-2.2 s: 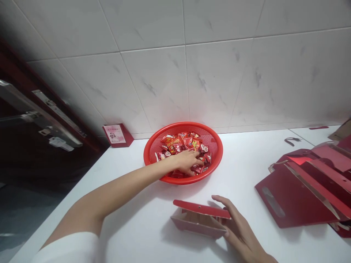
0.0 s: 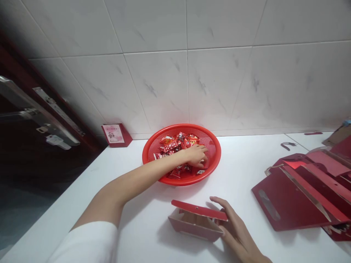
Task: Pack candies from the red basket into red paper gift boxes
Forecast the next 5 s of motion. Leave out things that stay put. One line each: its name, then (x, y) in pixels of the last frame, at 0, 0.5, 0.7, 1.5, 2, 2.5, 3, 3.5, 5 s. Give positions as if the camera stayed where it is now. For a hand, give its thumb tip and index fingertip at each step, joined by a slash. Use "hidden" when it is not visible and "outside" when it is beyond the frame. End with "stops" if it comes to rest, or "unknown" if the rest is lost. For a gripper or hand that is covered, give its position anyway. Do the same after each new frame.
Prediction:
left hand: (201, 166)/(204, 164) (180, 162)/(186, 160) (177, 176)/(191, 169) (178, 166)/(185, 162) (176, 160)/(181, 155) (172, 156)/(181, 150) (170, 148)/(177, 142) (178, 143)/(181, 135) (185, 147)/(188, 146)
right hand: (220, 225)/(212, 200) (220, 229)/(212, 202) (219, 228)/(211, 201) (217, 228)/(210, 202) (218, 226)/(208, 203) (218, 227)/(207, 204) (217, 227)/(208, 204) (217, 228)/(209, 202) (209, 130)/(212, 133)

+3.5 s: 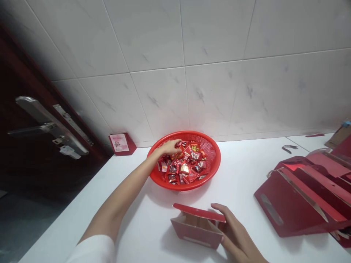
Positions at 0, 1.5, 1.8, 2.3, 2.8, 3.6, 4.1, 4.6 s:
left hand: (179, 150)/(182, 142) (186, 154)/(189, 152) (181, 159)/(189, 159) (180, 158)/(180, 159) (190, 140)/(186, 141) (183, 139)/(185, 136) (180, 148)/(186, 149) (184, 156)/(187, 148)
right hand: (219, 233)/(211, 208) (208, 137)/(210, 139) (208, 137)/(210, 138) (203, 137)/(205, 138) (201, 138)/(202, 138) (208, 138)/(209, 137) stops

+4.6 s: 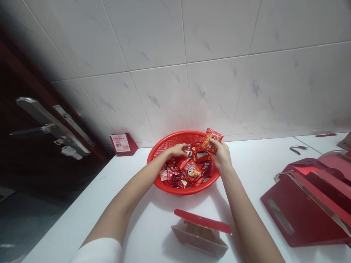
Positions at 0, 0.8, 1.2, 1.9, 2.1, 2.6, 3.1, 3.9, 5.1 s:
bunch of red candy packets: (212, 141) (212, 140) (213, 140) (212, 140) (212, 140) (211, 141) (210, 141) (205, 143) (204, 144)
left hand: (186, 156)/(189, 148) (173, 156)/(175, 156) (177, 161)/(172, 159) (175, 175)/(176, 168) (182, 164)/(183, 159) (190, 148)/(189, 144) (194, 140)/(193, 136) (181, 188)/(191, 178) (192, 142)/(193, 145)
right hand: (209, 139)/(210, 137) (209, 138)/(211, 138) (210, 139)/(211, 138) (209, 138)/(211, 138) (210, 138)/(211, 137) (207, 139)/(209, 138) (206, 137)/(207, 137) (200, 146)/(203, 140) (198, 148)/(203, 140)

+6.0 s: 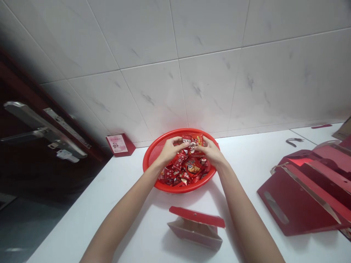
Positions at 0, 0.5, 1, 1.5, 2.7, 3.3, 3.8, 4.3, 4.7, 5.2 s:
left hand: (193, 143)/(188, 145) (192, 142)/(186, 144) (193, 146)/(189, 147) (190, 144)/(187, 143) (190, 147)/(186, 140) (190, 148)/(187, 141) (190, 148)/(186, 138) (190, 148)/(187, 135) (191, 149)/(188, 136) (180, 143)/(180, 138)

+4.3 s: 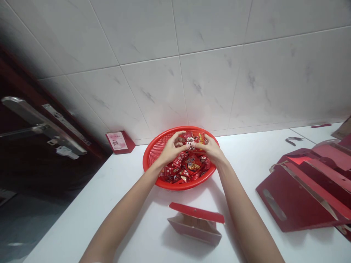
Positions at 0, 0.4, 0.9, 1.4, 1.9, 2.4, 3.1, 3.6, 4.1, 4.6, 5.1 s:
left hand: (190, 146)/(187, 133) (191, 147)/(188, 134) (181, 141)/(180, 136) (165, 165)/(170, 160) (174, 172)/(176, 165) (177, 153)/(179, 152) (173, 154)/(179, 151) (170, 156)/(179, 151) unknown

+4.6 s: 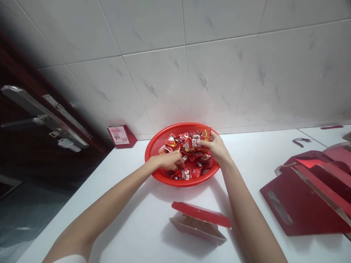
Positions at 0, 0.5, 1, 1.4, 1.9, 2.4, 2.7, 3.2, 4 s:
bunch of red candy packets: (202, 138) (202, 138) (201, 138) (201, 138) (200, 139) (206, 132) (210, 129) (208, 134) (214, 130)
small red and gold candy: hidden hidden hidden (175, 150) (177, 138) (166, 137) (169, 143) hidden hidden
left hand: (174, 167)/(183, 170) (161, 165)/(166, 165) (168, 174)/(174, 168) (171, 165)/(178, 157) (182, 141)/(182, 135) (166, 135)/(166, 133) (174, 143)/(174, 144) unknown
right hand: (195, 140)/(200, 133) (196, 141)/(200, 132) (195, 142)/(199, 132) (195, 141)/(198, 133) (194, 141)/(197, 131) (200, 132)/(204, 127) (204, 128)/(210, 122) (200, 134)/(207, 129) (207, 129)/(213, 127)

